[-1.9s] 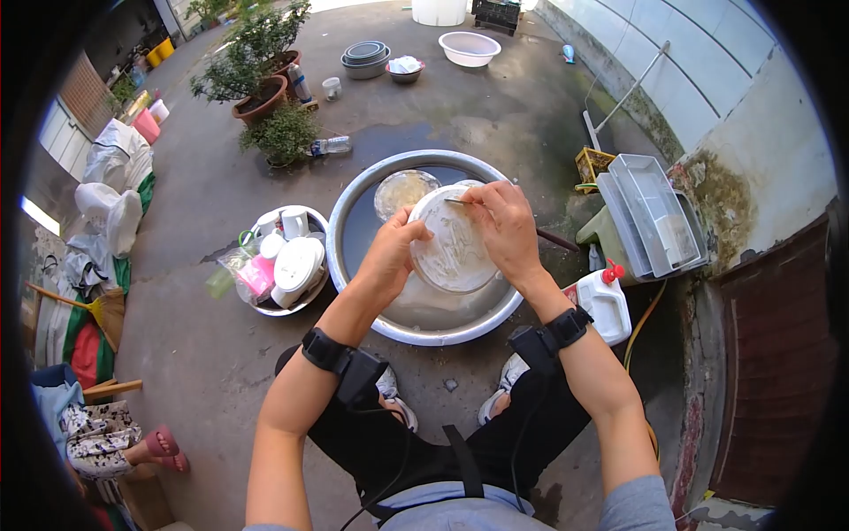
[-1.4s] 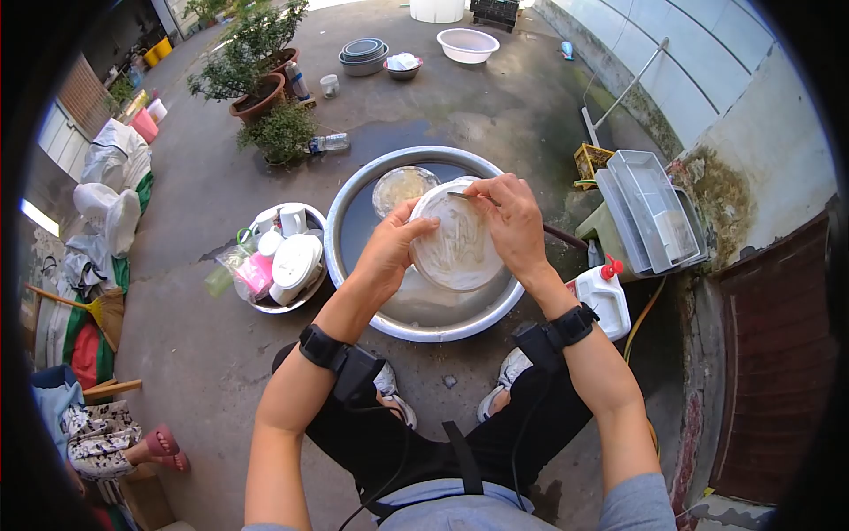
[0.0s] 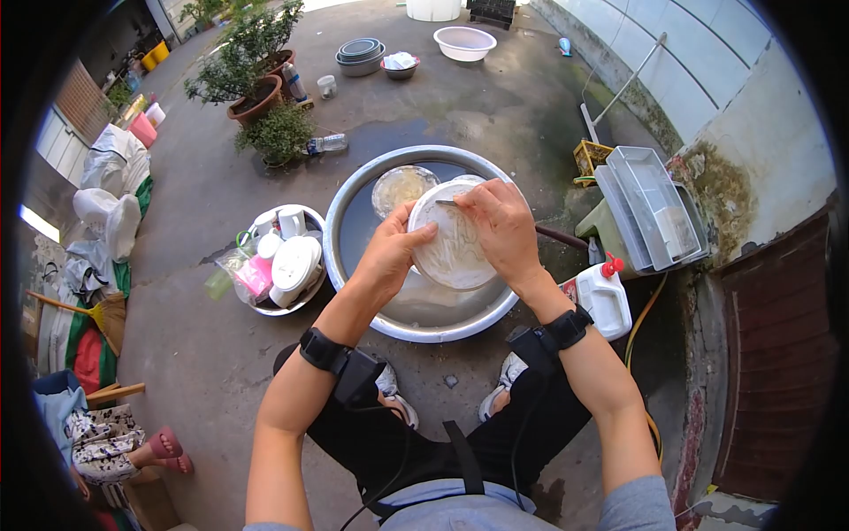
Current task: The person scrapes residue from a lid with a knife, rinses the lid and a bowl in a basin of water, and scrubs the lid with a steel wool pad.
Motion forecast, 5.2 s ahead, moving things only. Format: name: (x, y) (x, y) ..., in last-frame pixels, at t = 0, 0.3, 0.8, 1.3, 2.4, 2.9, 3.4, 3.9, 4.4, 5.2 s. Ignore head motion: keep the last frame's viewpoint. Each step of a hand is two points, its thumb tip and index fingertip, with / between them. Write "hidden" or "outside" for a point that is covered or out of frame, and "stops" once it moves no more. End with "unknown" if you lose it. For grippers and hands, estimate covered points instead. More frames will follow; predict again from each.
round white plastic lid: (452, 236) (455, 243) (448, 247) (448, 235) (434, 217) (433, 216) (435, 217) (447, 223) stops
left hand: (437, 223)/(433, 202) (437, 228)/(437, 205) (439, 227)/(439, 210) (432, 225)/(426, 212) (433, 224)/(430, 211) (432, 228)/(429, 216) (430, 229)/(424, 213) (423, 212)/(420, 202) (419, 203)/(422, 203) (424, 212)/(423, 204)
right hand: (467, 205)/(468, 201) (470, 202)/(469, 198) (449, 217)/(450, 213) (478, 197)/(476, 189) (472, 202)/(469, 193) (462, 210)/(461, 203) (470, 210)/(470, 202) (478, 196)/(479, 190) (475, 195)/(477, 188) (471, 192)/(470, 185)

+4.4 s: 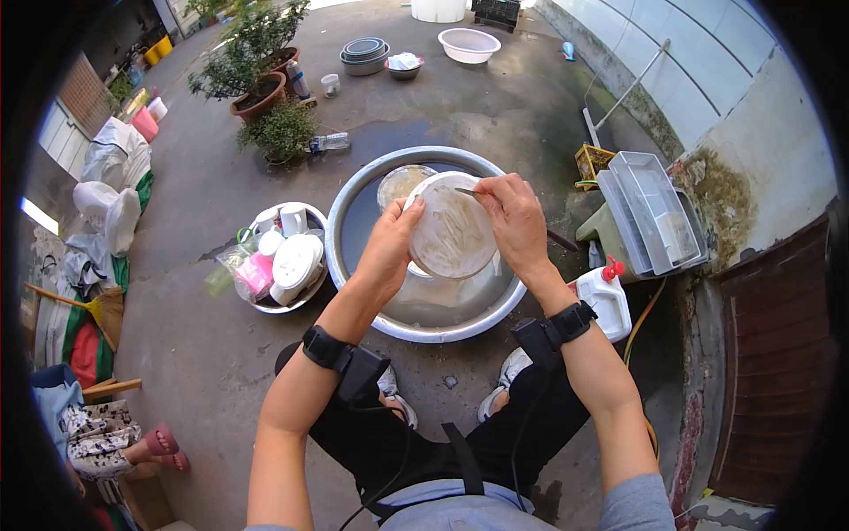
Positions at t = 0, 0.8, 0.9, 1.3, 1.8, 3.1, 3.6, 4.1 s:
round white plastic lid: (452, 224) (452, 223) (452, 222) (452, 223) (449, 222) (457, 246) (432, 225) (440, 170)
knife with dark wooden handle: (541, 231) (538, 215) (539, 215) (531, 218) (528, 222) (543, 217) (493, 248) (508, 245)
left hand: (427, 203)/(429, 203) (431, 213)/(430, 204) (428, 210)/(429, 202) (432, 212)/(433, 205) (433, 211)/(430, 205) (436, 218)/(432, 203) (432, 217)/(424, 189) (424, 195)/(422, 174)
right hand: (482, 196)/(484, 189) (478, 194)/(477, 186) (479, 194)/(477, 186) (464, 207)/(456, 201) (464, 208)/(458, 203) (481, 195)/(484, 188) (468, 229)/(467, 226) (509, 176)/(502, 174)

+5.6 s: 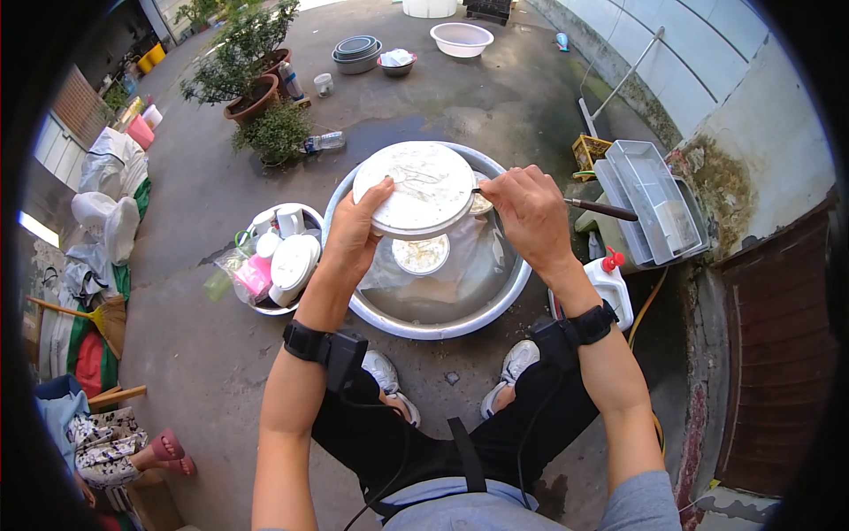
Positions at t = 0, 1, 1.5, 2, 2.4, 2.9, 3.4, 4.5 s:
round white plastic lid: (414, 189) (406, 182) (427, 174) (430, 185) (414, 173) (421, 175) (428, 184) (429, 189)
knife with dark wooden handle: (566, 202) (553, 209) (562, 210) (555, 210) (534, 217) (543, 221) stops
left hand: (389, 180)/(393, 179) (383, 178)/(385, 171) (409, 184)/(410, 174) (410, 189)/(411, 180) (395, 182)/(396, 170) (402, 183)/(400, 172) (406, 191)/(404, 178) (409, 193)/(408, 179)
right hand: (491, 192)/(492, 190) (479, 199)/(476, 195) (494, 180)/(496, 173) (485, 191)/(485, 183) (459, 213)/(460, 208) (470, 205)/(469, 198) (476, 201)/(479, 196) (476, 196)/(479, 192)

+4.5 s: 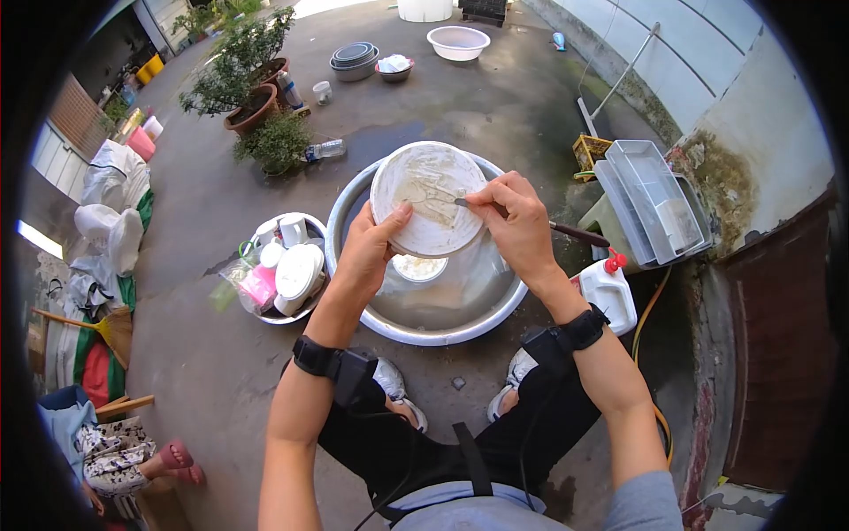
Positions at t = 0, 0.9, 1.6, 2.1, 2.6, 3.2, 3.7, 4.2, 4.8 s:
round white plastic lid: (428, 199) (426, 193) (419, 186) (417, 181) (426, 191) (423, 191) stops

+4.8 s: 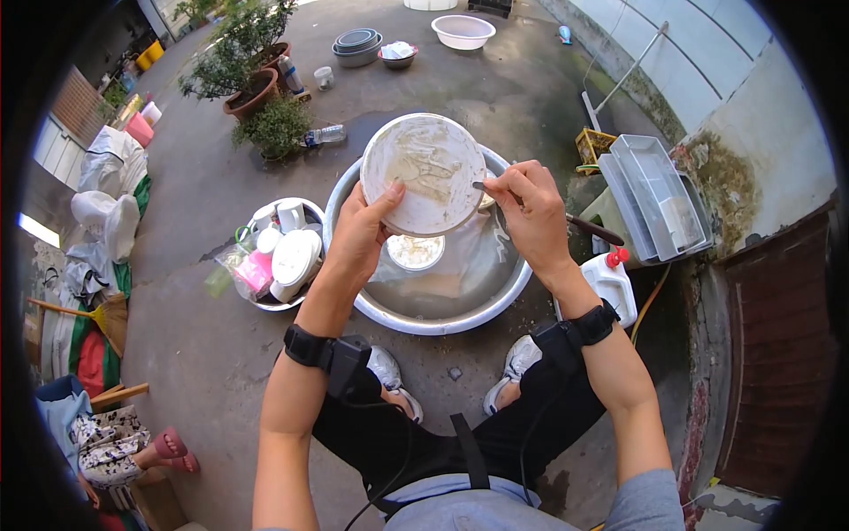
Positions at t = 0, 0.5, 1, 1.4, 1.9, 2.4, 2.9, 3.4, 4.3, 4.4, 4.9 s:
round white plastic lid: (423, 174) (416, 169) (416, 166) (409, 159) (410, 164) (435, 170) (425, 164) (424, 164) (418, 159) stops
knife with dark wooden handle: (564, 216) (556, 220) (549, 221) (542, 221) (535, 236) (563, 215) (559, 210) stops
left hand: (402, 181)/(401, 169) (396, 179)/(391, 164) (395, 177)/(391, 163) (390, 171)/(388, 159) (375, 169)/(389, 163) (422, 193)/(422, 184) (414, 189)/(416, 178) (418, 191)/(419, 178) (419, 191)/(411, 175) (414, 189)/(412, 173) (415, 184)/(413, 169)
right hand: (488, 192)/(494, 189) (485, 197)/(489, 193) (473, 201)/(478, 197) (464, 201)/(470, 198) (467, 195)/(470, 185) (502, 174)/(503, 166) (490, 184)/(491, 180) (493, 182)/(497, 178) (479, 194)/(482, 188) (481, 190)/(484, 185) (484, 178)/(489, 174)

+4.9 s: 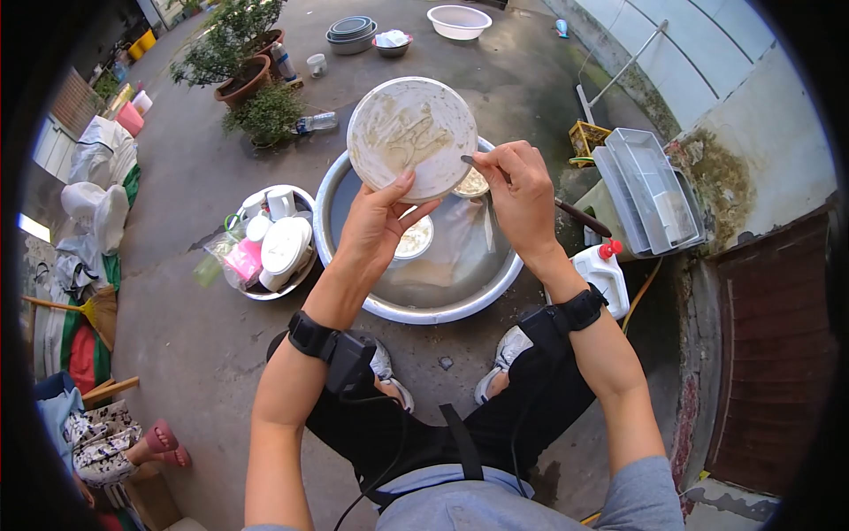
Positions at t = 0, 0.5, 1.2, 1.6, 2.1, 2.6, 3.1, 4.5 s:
round white plastic lid: (411, 139) (417, 143) (417, 132) (420, 155) (415, 151) (409, 146) (413, 149) (432, 178)
knife with dark wooden handle: (552, 200) (556, 199) (470, 158) (559, 213) (563, 199) (548, 208) (542, 204) (555, 209)
left hand: (411, 169)/(409, 155) (417, 176)/(417, 162) (416, 169)/(420, 157) (422, 180)/(423, 162) (420, 183)/(417, 162) (418, 179)/(414, 157) (420, 181)/(417, 161) (432, 198)/(433, 187)
right hand: (481, 165)/(486, 161) (487, 165)/(490, 162) (473, 166)/(473, 161) (490, 164)/(491, 154) (488, 165)/(493, 160) (472, 181)/(477, 176) (462, 190)/(465, 186) (483, 186)/(485, 183)

